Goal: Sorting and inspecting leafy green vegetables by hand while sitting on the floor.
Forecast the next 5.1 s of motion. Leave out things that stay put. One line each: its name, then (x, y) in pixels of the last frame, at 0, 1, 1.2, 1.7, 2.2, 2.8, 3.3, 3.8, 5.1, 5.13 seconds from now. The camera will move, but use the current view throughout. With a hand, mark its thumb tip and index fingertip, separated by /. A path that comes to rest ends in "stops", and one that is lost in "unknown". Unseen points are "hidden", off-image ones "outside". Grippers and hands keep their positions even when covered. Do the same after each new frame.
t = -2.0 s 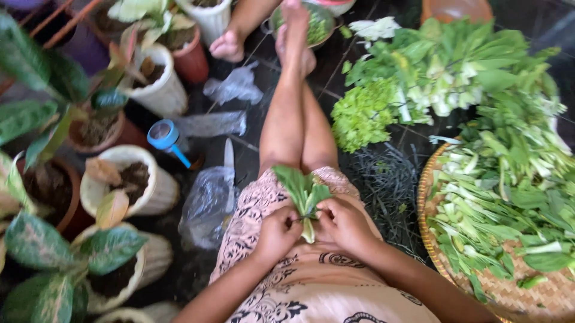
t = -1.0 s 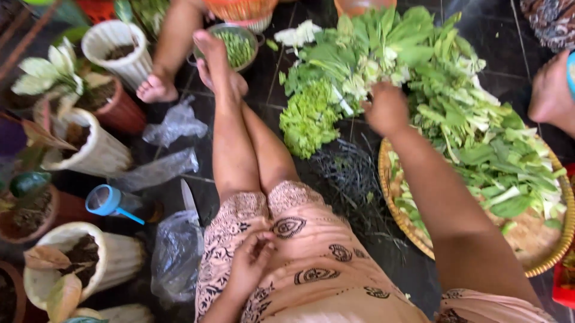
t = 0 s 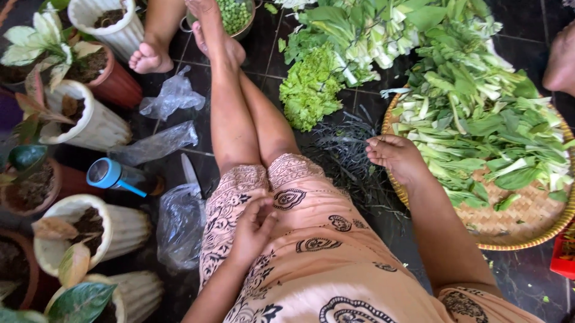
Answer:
thin dark tie strip: hidden hidden hidden hidden (348, 167) (278, 220) (303, 222) stops
left hand: (278, 218)/(275, 203) (332, 180)/(315, 138) (350, 176)/(345, 146) (295, 194)/(298, 185) (297, 193)/(299, 186) (255, 218)/(259, 213) (221, 242)/(215, 221) (180, 223)/(179, 219) (194, 214)/(198, 208) (194, 214)/(198, 208)
right hand: (372, 140)/(369, 143) (395, 124)/(392, 119) (393, 120)/(391, 114) (346, 170)/(345, 166) (348, 157)/(342, 157) (299, 215)/(294, 215) (355, 174)/(352, 170) (430, 174)/(436, 161) stops

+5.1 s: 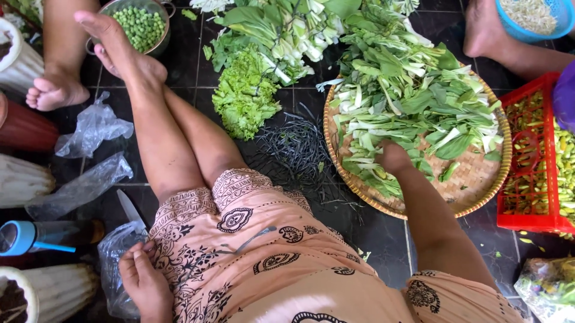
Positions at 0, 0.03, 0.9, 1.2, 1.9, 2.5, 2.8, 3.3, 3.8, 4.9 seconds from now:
small bunch of bok choy leaves: hidden hidden (382, 116) (396, 125) (421, 122) (373, 147) (365, 129) (254, 188) (222, 199) (175, 218)
left hand: (138, 254)/(142, 246) (138, 254)/(142, 245) (137, 250)/(145, 243) (142, 248)/(150, 242) (141, 246)/(151, 239) (142, 249)/(152, 241) (152, 241)/(145, 233) (238, 205)/(242, 195) (215, 211)/(209, 200) (191, 216)/(208, 211)
right hand: (377, 158)/(381, 148) (377, 157)/(381, 147) (378, 122)/(381, 111) (388, 128)/(397, 125) (413, 129)/(429, 118) (367, 156)/(385, 144) (368, 140)/(373, 125) (244, 189)/(233, 165) (203, 197)/(202, 174) (219, 250)/(200, 244)

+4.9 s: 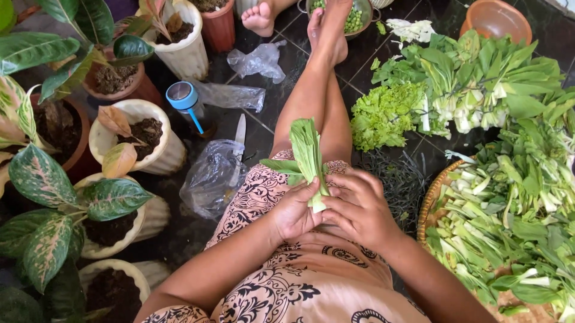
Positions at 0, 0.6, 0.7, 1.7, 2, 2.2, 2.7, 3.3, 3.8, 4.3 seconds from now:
thin dark tie strip: (338, 227) (338, 227) (338, 227) hidden hidden hidden (316, 203) hidden hidden hidden
small bunch of bok choy leaves: (308, 166) (295, 156) (288, 146) (307, 177) (318, 186) (318, 188) (301, 178) (313, 184) (319, 189) (315, 184)
left hand: (315, 174)/(327, 180) (310, 177)/(315, 174) (299, 169)/(307, 171) (314, 198)/(316, 202) (319, 208)/(319, 211) (319, 208)/(317, 210) (304, 197)/(308, 201) (315, 202)/(320, 203) (307, 221)/(308, 215) (312, 217)/(316, 212)
right hand: (323, 213)/(319, 198) (336, 202)/(335, 193) (335, 217)/(329, 210) (315, 188)/(323, 196) (318, 195)/(318, 194) (318, 209)/(308, 203) (321, 205)/(320, 202) (335, 213)/(315, 202) (319, 209)/(314, 208) (309, 209)/(306, 206)

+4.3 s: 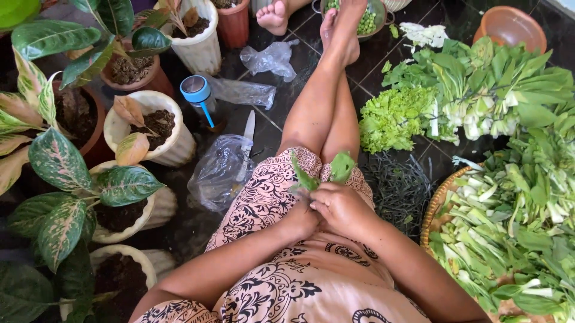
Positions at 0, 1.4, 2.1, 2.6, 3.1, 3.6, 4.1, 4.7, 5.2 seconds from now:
thin dark tie strip: hidden (336, 202) (340, 215) (333, 213) (328, 201) (331, 200) (334, 209) (332, 208) (328, 195)
small bunch of bok choy leaves: (322, 181) (322, 206) (320, 205) (321, 204) (319, 207) (322, 208) (321, 204) stops
left hand: (317, 214)/(321, 209) (314, 219)/(320, 208) (318, 222)/(322, 220) (319, 225)/(320, 223) (317, 221)/(320, 223) (320, 221)/(322, 220) (318, 222)/(318, 222) (317, 216)/(323, 215) (320, 215)/(321, 212)
right hand: (315, 206)/(312, 203) (324, 217)/(323, 218) (329, 225)/(331, 220) (326, 221)/(321, 216) (329, 225)/(334, 223) (331, 232)/(331, 232) (329, 226)/(328, 220) (327, 225)/(329, 217) (330, 218)/(332, 219)

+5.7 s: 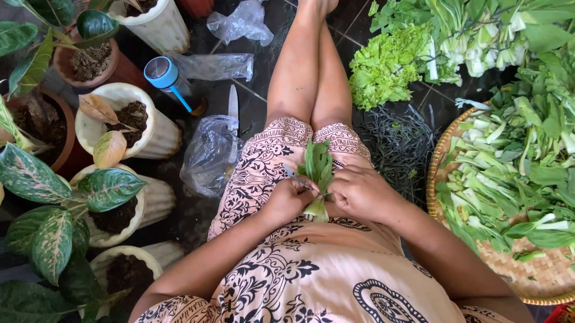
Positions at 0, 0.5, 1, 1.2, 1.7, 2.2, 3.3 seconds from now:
thin dark tie strip: (305, 186) (308, 190) (326, 174) (319, 175) (313, 186) hidden (319, 200)
left hand: (314, 194)/(318, 193) (317, 196)/(318, 194) (320, 198)/(321, 195) (317, 195)/(318, 194) (314, 189)/(313, 190) (316, 196)/(315, 194) (310, 195)/(310, 181)
right hand: (340, 193)/(344, 197) (338, 198)/(341, 198) (328, 190)/(326, 182) (328, 179)/(323, 168) (321, 197)/(322, 194) (324, 199)/(328, 196) (319, 196)/(322, 197)

